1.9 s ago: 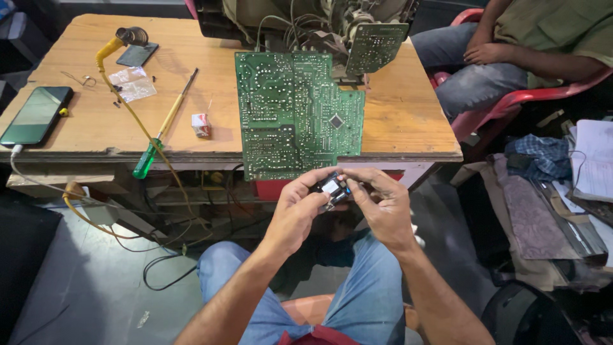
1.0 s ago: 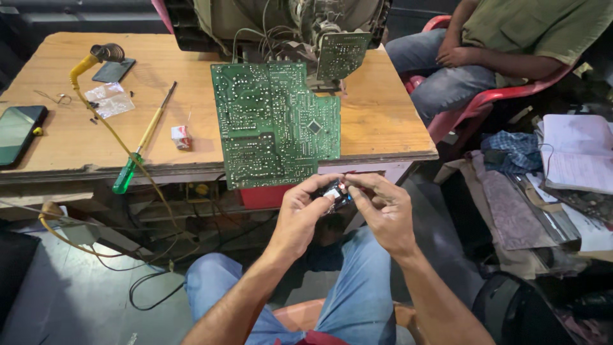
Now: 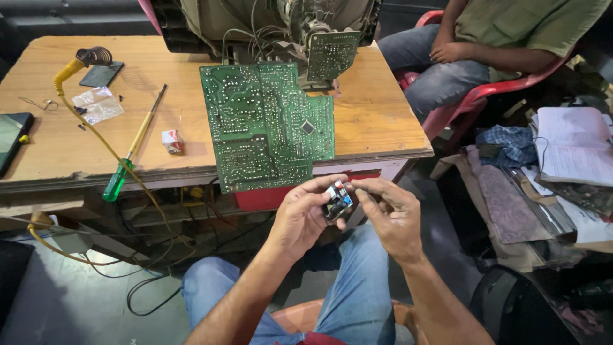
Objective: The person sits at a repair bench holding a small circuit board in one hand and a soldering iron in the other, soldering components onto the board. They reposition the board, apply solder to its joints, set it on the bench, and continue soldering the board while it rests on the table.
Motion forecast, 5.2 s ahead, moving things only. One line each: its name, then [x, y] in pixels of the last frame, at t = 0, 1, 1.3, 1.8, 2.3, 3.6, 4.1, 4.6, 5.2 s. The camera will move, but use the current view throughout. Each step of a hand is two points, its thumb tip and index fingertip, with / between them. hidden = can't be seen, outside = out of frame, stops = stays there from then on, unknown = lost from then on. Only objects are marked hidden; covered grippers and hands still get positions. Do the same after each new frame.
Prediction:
small blue circuit board: [337, 200] [327, 205] [328, 207] [322, 211] [319, 213] [363, 207] [486, 220] [517, 249] [490, 250]
left hand: [327, 192]/[343, 177] [314, 196]/[333, 186] [314, 192]/[334, 190] [311, 194]/[329, 193] [308, 197]/[325, 194] [362, 189]/[369, 185] [491, 206]/[497, 205] [531, 235]/[534, 236] [502, 236]/[505, 237]
right hand: [360, 195]/[355, 184] [350, 202]/[350, 193] [344, 203]/[346, 194] [339, 212]/[343, 202] [333, 215]/[336, 207] outside [554, 202]/[528, 208] outside outside

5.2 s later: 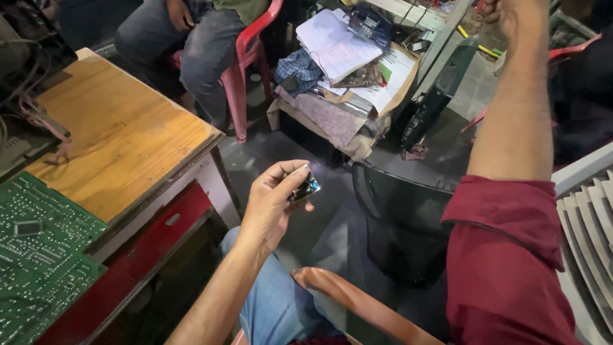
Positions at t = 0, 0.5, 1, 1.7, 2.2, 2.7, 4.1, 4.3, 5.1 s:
small blue circuit board: [304, 185] [300, 188] [305, 182] [329, 158] [369, 150] [279, 192] outside outside outside
wire cutters with teal and red handles: hidden hidden hidden hidden hidden hidden [230, 279] [121, 328] outside
left hand: [302, 169]/[306, 166] [296, 173]/[301, 169] [302, 166]/[306, 162] [329, 142]/[331, 142] [374, 141]/[376, 139] [277, 189]/[276, 177] outside outside outside

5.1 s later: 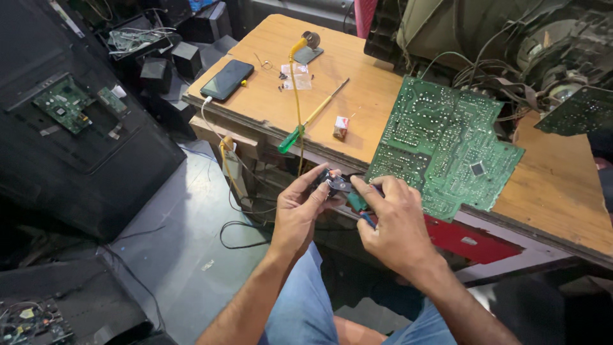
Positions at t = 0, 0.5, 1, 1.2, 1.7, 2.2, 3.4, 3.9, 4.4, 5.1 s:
small blue circuit board: [330, 182] [331, 185] [326, 182] [316, 177] [323, 179] [329, 178] hidden [310, 179] [304, 183] [336, 199]
wire cutters with teal and red handles: [355, 200] [351, 202] [345, 200] [338, 197] [346, 204] [350, 202] [331, 199] [352, 101] [345, 98] [354, 111]
left hand: [325, 186]/[327, 165] [322, 184]/[325, 165] [316, 182]/[320, 163] [313, 182]/[312, 161] [309, 179]/[315, 161] [321, 185]/[322, 163] [300, 176]/[297, 158] [299, 174]/[306, 158] [292, 174]/[305, 162] [324, 190]/[341, 176]
right hand: [361, 221]/[356, 180] [356, 222]/[351, 182] [350, 218]/[347, 182] [343, 216]/[342, 181] [351, 227]/[347, 182] [352, 221]/[352, 181] [332, 217]/[333, 183] [351, 115]/[361, 95] [334, 99]/[354, 97] [357, 186]/[349, 179]

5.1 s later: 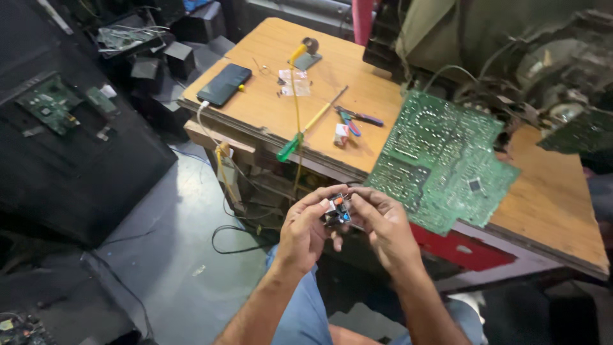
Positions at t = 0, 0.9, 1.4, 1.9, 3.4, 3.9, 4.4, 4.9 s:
small blue circuit board: [337, 211] [361, 241] [361, 242] [361, 241] [372, 246] [372, 244] stops
left hand: [325, 203]/[342, 189] [352, 230]/[366, 226] [352, 229]/[365, 228] [350, 228]/[367, 227] [356, 232]/[373, 225] [371, 245]/[374, 225] stops
right hand: [358, 198]/[349, 190] [378, 242]/[373, 235] [374, 239]/[373, 238] [371, 244]/[375, 239] [387, 239]/[385, 236] [386, 238]/[383, 232] stops

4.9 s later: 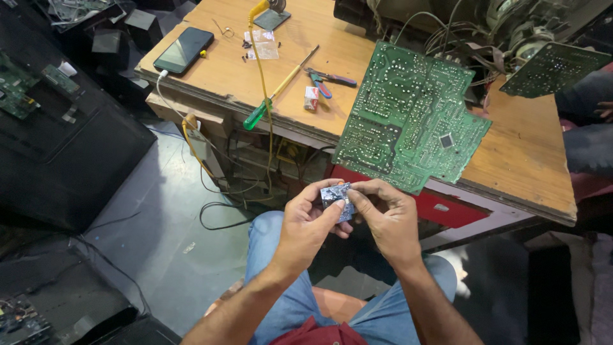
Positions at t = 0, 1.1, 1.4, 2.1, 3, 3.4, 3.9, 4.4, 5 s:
small blue circuit board: [338, 201] [335, 208] [338, 204] [487, 207] [471, 175] [470, 177] [477, 174] [476, 174] [495, 176]
small red and white solder wire box: [311, 98] [311, 98] [311, 98] [311, 98] [308, 98] [265, 38] hidden hidden hidden
left hand: [341, 203]/[343, 182] [338, 219]/[338, 192] [343, 207]/[344, 186] [449, 242]/[450, 217] [315, 108]/[302, 86] [268, 47]/[255, 34] [270, 100]/[252, 87] [308, 205]/[299, 195] [342, 288]/[340, 280]
right hand: [352, 195]/[349, 189] [353, 209]/[357, 201] [364, 209]/[364, 195] [495, 208]/[486, 204] [479, 171]/[474, 166] [483, 173]/[486, 163] [455, 197]/[483, 170] [462, 199]/[479, 168] [488, 203]/[509, 153]

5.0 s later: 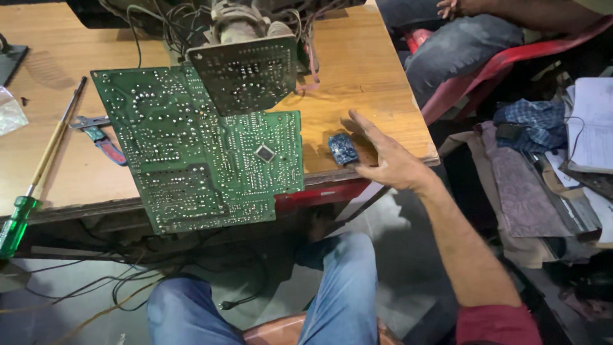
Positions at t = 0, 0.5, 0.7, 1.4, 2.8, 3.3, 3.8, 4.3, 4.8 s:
small red and white solder wire box: hidden hidden hidden [329, 219] [333, 206] [336, 198] stops
yellow soldering iron: hidden [270, 244] [370, 257] [420, 200] [453, 191] [447, 186] [447, 179] [435, 175] [433, 174]
left hand: [276, 308]/[272, 300] [309, 325]/[308, 319] outside/[344, 340] [348, 218]/[344, 209] [338, 193]/[334, 183] [341, 187]/[334, 188] [342, 186]/[335, 183] stops
right hand: [358, 168]/[352, 109] [378, 225]/[394, 212] [353, 266]/[395, 255] [410, 211]/[413, 198] [465, 187]/[453, 179] [460, 180]/[447, 176] [461, 171]/[447, 172] [443, 169]/[433, 165] [440, 169]/[431, 167]

